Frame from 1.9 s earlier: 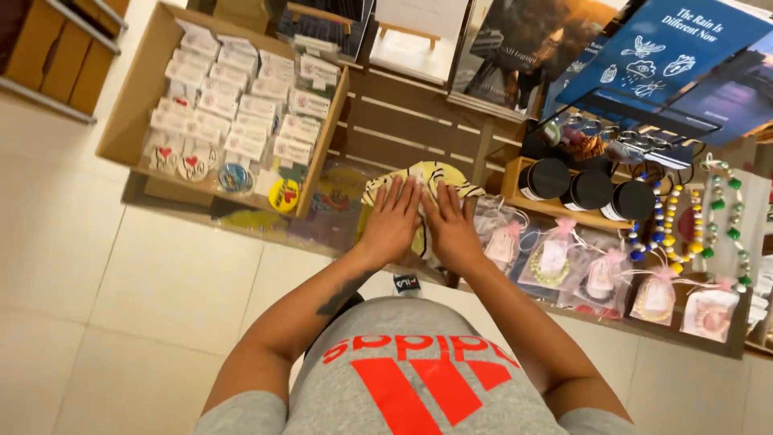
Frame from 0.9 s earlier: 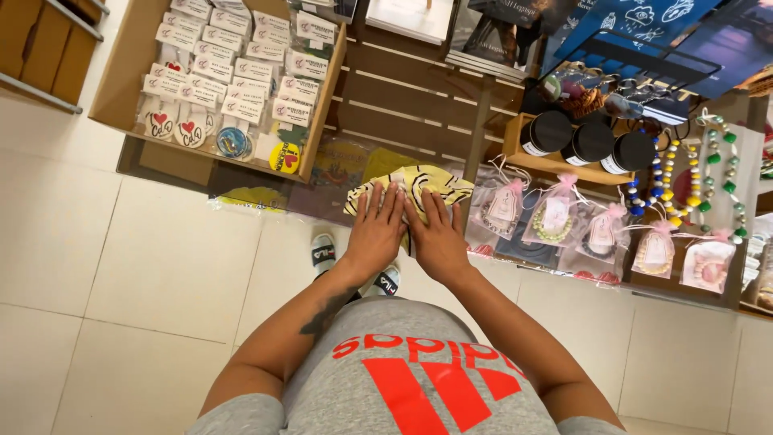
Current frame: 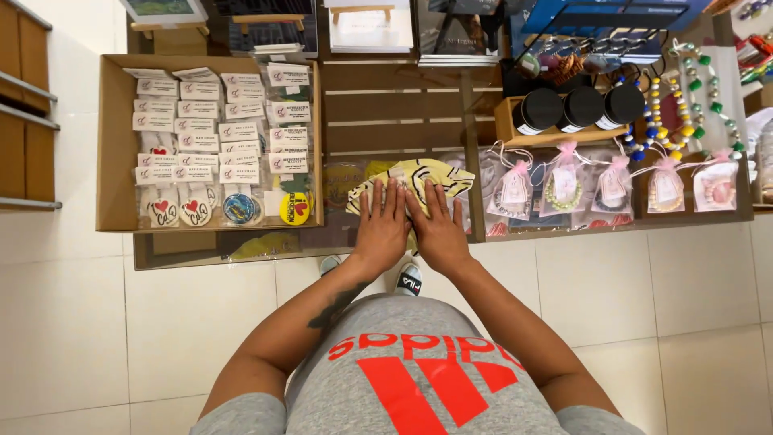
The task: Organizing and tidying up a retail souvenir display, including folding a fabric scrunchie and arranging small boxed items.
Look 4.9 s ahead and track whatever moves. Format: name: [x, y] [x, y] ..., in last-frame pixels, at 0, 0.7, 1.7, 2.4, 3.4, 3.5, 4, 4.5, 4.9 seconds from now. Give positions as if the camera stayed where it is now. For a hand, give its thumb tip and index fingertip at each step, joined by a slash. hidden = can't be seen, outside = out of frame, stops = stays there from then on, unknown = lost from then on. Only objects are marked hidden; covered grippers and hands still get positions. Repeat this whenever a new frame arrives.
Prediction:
yellow patterned cloth: [411, 185] [406, 181] [401, 190] [410, 173] [373, 163] [367, 150] [373, 109] [438, 131] [417, 161]
left hand: [408, 224]/[400, 190] [399, 216]/[389, 183] [397, 232]/[390, 197] [400, 212]/[402, 180] [381, 227]/[374, 197] [379, 214]/[370, 183] [384, 164]/[368, 132] [425, 186]/[425, 151] [409, 228]/[404, 196]
right hand: [415, 226]/[409, 193] [409, 217]/[400, 184] [407, 229]/[400, 199] [409, 208]/[409, 176] [380, 203]/[370, 174] [373, 186]/[363, 158] [374, 138]/[366, 111] [433, 158]/[432, 131] [413, 199]/[415, 169]

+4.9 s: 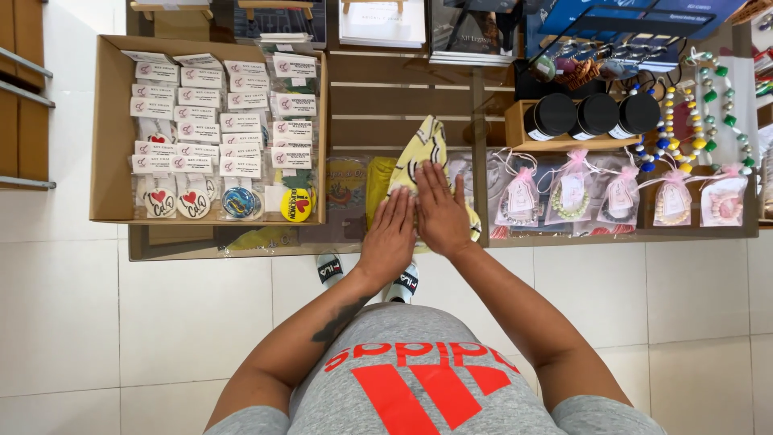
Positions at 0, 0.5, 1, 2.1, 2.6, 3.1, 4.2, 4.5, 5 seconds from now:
yellow patterned cloth: [425, 162] [394, 130] [402, 164] [397, 139] [444, 166] [461, 121] [390, 152] [406, 171] [413, 129]
left hand: [413, 231]/[410, 198] [390, 192]/[383, 158] [395, 234]/[389, 201] [390, 205]/[384, 172] [423, 224]/[426, 191] [438, 171]/[440, 139] [382, 218]/[373, 184] [396, 239]/[391, 205] [402, 192]/[398, 159]
right hand: [419, 201]/[422, 170] [391, 164]/[392, 136] [399, 204]/[399, 175] [394, 175]/[396, 147] [434, 196]/[440, 175] [445, 146]/[455, 118] [380, 186]/[380, 156] [399, 208]/[399, 179] [407, 159]/[407, 131]

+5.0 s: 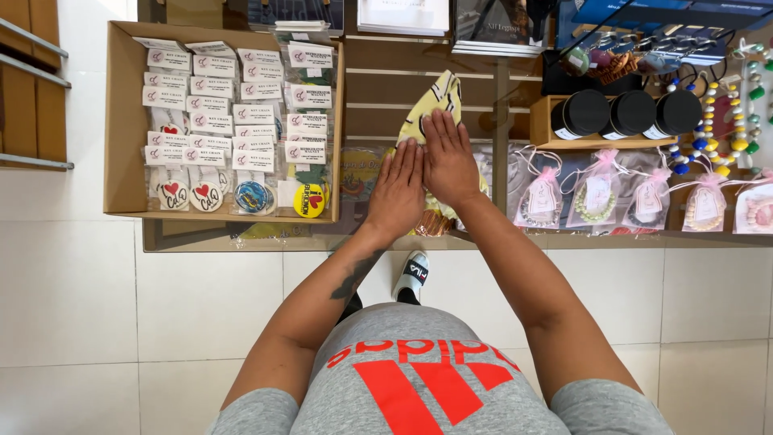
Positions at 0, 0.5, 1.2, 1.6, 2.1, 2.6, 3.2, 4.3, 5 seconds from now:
yellow patterned cloth: [435, 118] [412, 126] [461, 200] [524, 265] [650, 226] [562, 183] [511, 142] [521, 104] [516, 92]
pink pouch with dark bracelet: [541, 198] [541, 198] [541, 198] [541, 198] [546, 199] [490, 170] [435, 148] [482, 145] [482, 145]
left hand: [420, 184]/[418, 150] [411, 198]/[401, 163] [434, 219]/[436, 207] [499, 201]/[499, 186] [556, 198]/[549, 189] [490, 166]/[485, 161] [417, 140]/[413, 131] [534, 151]/[526, 114] [531, 136]/[524, 100]
right hand: [427, 150]/[428, 120] [406, 164]/[403, 131] [460, 254]/[449, 215] [529, 263]/[519, 239] [669, 226]/[667, 199] [564, 217]/[577, 179] [488, 183]/[499, 146] [490, 173]/[502, 125] [486, 157]/[499, 109]

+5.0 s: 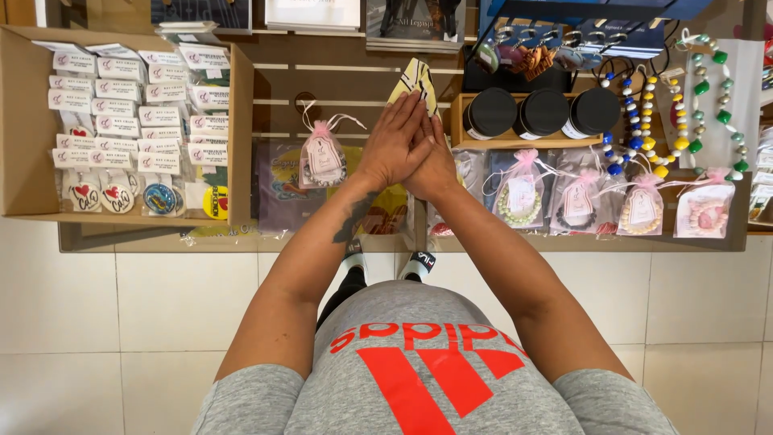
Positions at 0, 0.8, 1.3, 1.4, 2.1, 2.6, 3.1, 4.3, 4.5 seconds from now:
yellow patterned cloth: [413, 94] [400, 160] [406, 104] [406, 99] [406, 154] [415, 149] [413, 100] [388, 161] [409, 164]
left hand: [428, 140]/[422, 102] [431, 206]/[425, 172] [423, 149]/[427, 124] [423, 143]/[427, 120] [426, 202]/[428, 171] [433, 196]/[436, 169] [425, 147]/[430, 119] [390, 204]/[391, 172] [430, 223]/[422, 184]
right hand: [393, 161]/[401, 112] [398, 228]/[392, 188] [398, 178]/[391, 140] [397, 173]/[392, 134] [397, 223]/[396, 183] [400, 219]/[402, 176] [398, 171]/[397, 130] [378, 225]/[380, 185] [397, 228]/[400, 186]

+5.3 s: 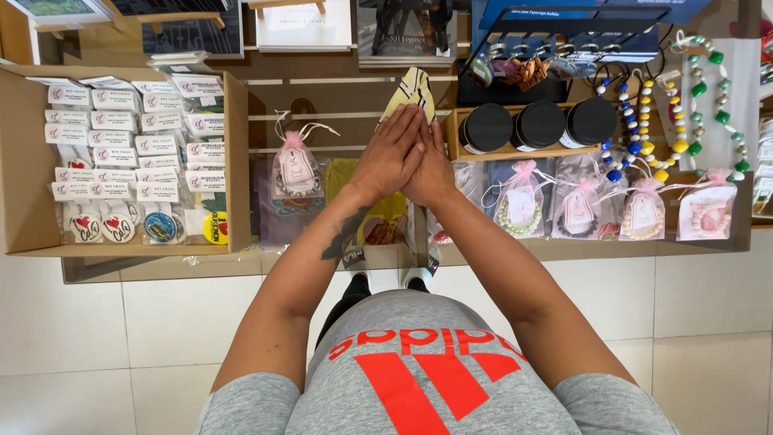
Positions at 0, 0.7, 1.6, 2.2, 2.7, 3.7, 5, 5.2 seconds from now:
yellow patterned cloth: [411, 100] [406, 169] [480, 210] [457, 187] [500, 177] [455, 182] [428, 169] [418, 147]
pink pouch with green bracelet: [521, 203] [521, 203] [474, 173] [382, 165] [375, 169] [375, 169] [373, 160] [359, 137]
left hand: [419, 146]/[419, 112] [419, 197]/[416, 178] [456, 192]/[454, 187] [359, 166]/[355, 161] [373, 165]/[364, 140] [477, 233]/[480, 202] [388, 201]/[393, 170] [376, 179]/[382, 149]
right hand: [391, 162]/[402, 116] [400, 232]/[400, 197] [474, 234]/[478, 202] [429, 219]/[448, 183] [471, 206]/[489, 175] [433, 236]/[440, 199] [409, 218]/[413, 183] [399, 195]/[403, 159]

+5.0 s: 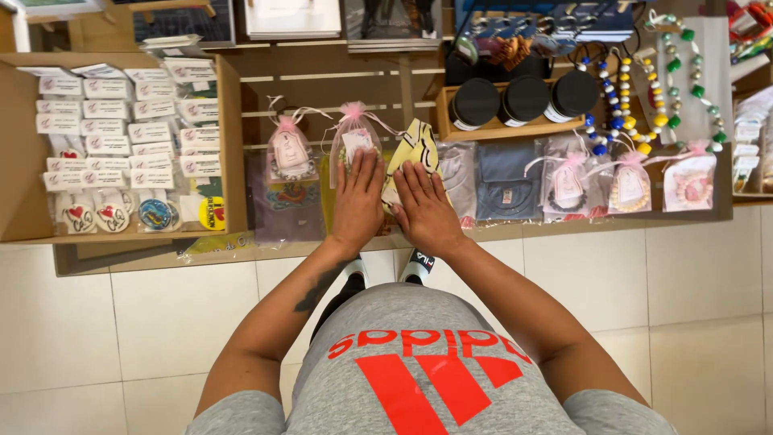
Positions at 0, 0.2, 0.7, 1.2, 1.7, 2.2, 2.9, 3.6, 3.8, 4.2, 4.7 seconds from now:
yellow patterned cloth: [413, 157] [403, 135] [421, 165] [449, 173] [393, 141] [416, 161] [474, 171] [375, 171] [381, 172] [466, 165] [487, 166]
pink pouch with green bracelet: [355, 144] [340, 122] [333, 123] stops
left hand: [375, 190]/[379, 159] [362, 170]/[367, 138] [455, 224]/[462, 189] [490, 235]/[483, 205] [433, 194]/[431, 171] [456, 216]/[454, 191] [514, 231]/[513, 207] [420, 219]/[417, 194] [429, 219]/[424, 197] [448, 173]/[436, 147] [446, 148]/[433, 84]
right hand: [396, 207]/[399, 172] [385, 184]/[389, 148] [406, 220]/[409, 180] [437, 215]/[434, 185] [385, 200]/[379, 160] [408, 219]/[406, 178] [485, 213]/[475, 189] [379, 229]/[370, 188] [390, 230]/[378, 191] [449, 217]/[451, 184] [473, 203]/[476, 180]

